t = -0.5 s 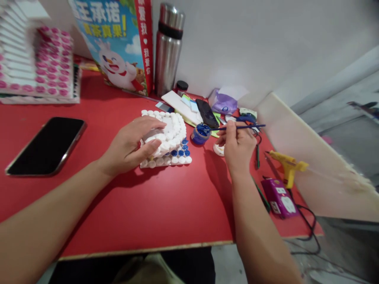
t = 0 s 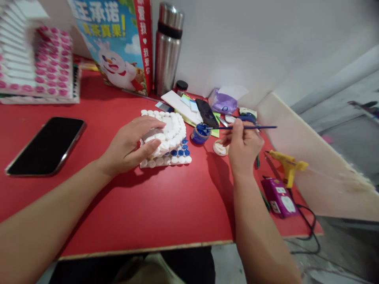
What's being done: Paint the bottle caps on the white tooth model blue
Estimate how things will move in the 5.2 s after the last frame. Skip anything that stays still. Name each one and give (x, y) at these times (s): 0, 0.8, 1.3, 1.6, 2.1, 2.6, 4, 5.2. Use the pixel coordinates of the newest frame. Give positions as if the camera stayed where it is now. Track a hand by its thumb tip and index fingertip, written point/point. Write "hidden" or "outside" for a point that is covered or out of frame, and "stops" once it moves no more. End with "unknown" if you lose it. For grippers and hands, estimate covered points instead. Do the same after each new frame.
blue paintbrush: (242, 128) (219, 140) (214, 143) (211, 144) (210, 145) (209, 146) (207, 150) (200, 156)
right hand: (240, 117)/(229, 129) (218, 122)/(215, 139) (213, 131)/(203, 143) (206, 134)/(197, 144) (202, 135)/(194, 146) (203, 136)/(194, 149) (195, 144)/(189, 151) (187, 150)/(181, 155)

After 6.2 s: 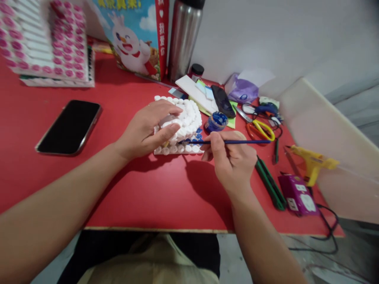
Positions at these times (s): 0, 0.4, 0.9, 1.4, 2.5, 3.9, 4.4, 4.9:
blue paintbrush: (227, 142) (228, 142) (233, 141) (228, 143) (227, 139) (226, 140) (253, 136) (264, 137)
left hand: (181, 127)/(184, 117) (181, 127)/(185, 116) (181, 128)/(184, 116) (180, 128)/(184, 116) (179, 127)/(184, 116) (176, 126)/(185, 117) (176, 130)/(184, 114) (183, 129)/(196, 112)
right hand: (215, 135)/(207, 143) (215, 135)/(207, 142) (217, 134)/(209, 141) (215, 135)/(208, 144) (218, 132)/(207, 139) (216, 131)/(207, 150) (254, 122)/(236, 138) (293, 115)/(266, 133)

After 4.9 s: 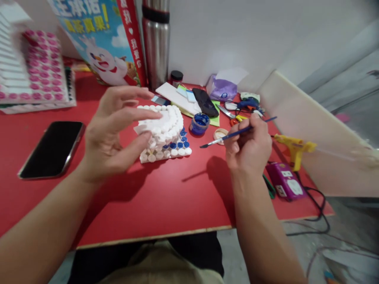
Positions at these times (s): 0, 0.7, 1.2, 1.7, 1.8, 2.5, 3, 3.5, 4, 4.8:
blue paintbrush: (239, 132) (240, 131) (238, 130) (285, 75) (274, 81) (230, 106) (231, 107) (230, 119) (209, 130) (205, 132)
left hand: (157, 137)/(165, 119) (176, 146)/(196, 138) unknown
right hand: (258, 109)/(240, 128) (259, 108)/(243, 127) (259, 107)/(239, 127) (290, 50)/(259, 79) (275, 61)/(256, 83) (218, 105)/(217, 112) (220, 105)/(218, 112) (229, 104)/(233, 121) (205, 122)/(203, 131) (195, 126)/(197, 134)

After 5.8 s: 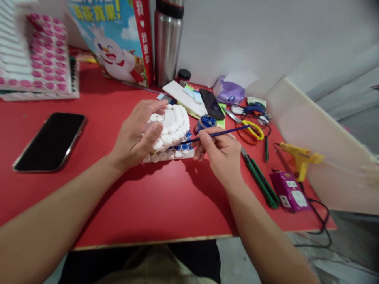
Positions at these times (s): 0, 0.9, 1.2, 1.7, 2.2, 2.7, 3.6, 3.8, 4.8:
blue paintbrush: (209, 136) (214, 136) (216, 138) (216, 138) (213, 138) (213, 138) (213, 142) (211, 141) (238, 132)
left hand: (162, 130)/(174, 103) (162, 130)/(173, 105) (163, 128)/(174, 107) (162, 129)/(172, 106) (163, 129)/(173, 106) (162, 129)/(173, 107) (163, 128)/(173, 108) (162, 126)/(173, 108) (170, 140)/(176, 110)
right hand: (200, 130)/(200, 139) (202, 133)/(200, 141) (203, 135)/(199, 142) (202, 136)/(198, 143) (198, 136)/(194, 143) (200, 135)/(198, 143) (195, 140)/(192, 147) (196, 141)/(192, 147) (241, 120)/(235, 131)

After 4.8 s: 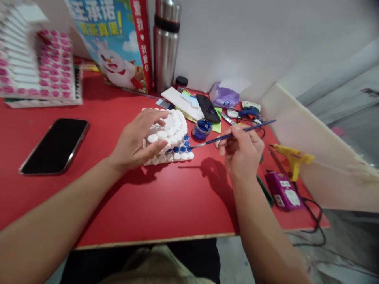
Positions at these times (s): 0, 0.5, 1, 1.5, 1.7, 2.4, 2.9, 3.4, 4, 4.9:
blue paintbrush: (231, 135) (255, 99) (238, 117) (233, 117) (243, 117) (215, 153) (210, 150) (208, 149) (208, 149) (217, 131)
left hand: (168, 142)/(173, 116) (170, 142)/(174, 118) (173, 147)/(175, 124) (171, 147)/(175, 126) stops
right hand: (233, 124)/(228, 134) (238, 94)/(232, 111) (227, 111)/(222, 122) (223, 113)/(219, 123) (232, 108)/(228, 120) (209, 146)/(204, 151) (197, 142)/(195, 149) (194, 143)/(192, 149) (195, 142)/(193, 150) (201, 124)/(201, 140)

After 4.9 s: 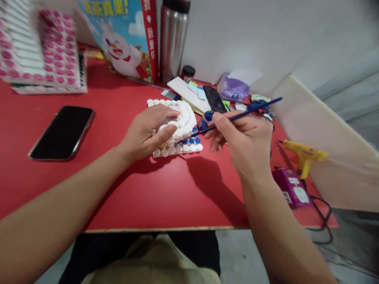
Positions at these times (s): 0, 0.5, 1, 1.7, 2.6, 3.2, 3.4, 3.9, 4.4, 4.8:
blue paintbrush: (230, 120) (225, 137) (223, 138) (222, 137) (220, 137) (222, 136) (222, 136) (220, 135) (222, 135) (215, 144)
right hand: (212, 113)/(211, 130) (207, 129)/(203, 139) (206, 132)/(201, 142) (207, 130)/(204, 139) (200, 132)/(196, 142) (204, 131)/(201, 142) (204, 132)/(202, 140) (203, 132)/(199, 141) (204, 131)/(200, 140) (193, 140)/(189, 144)

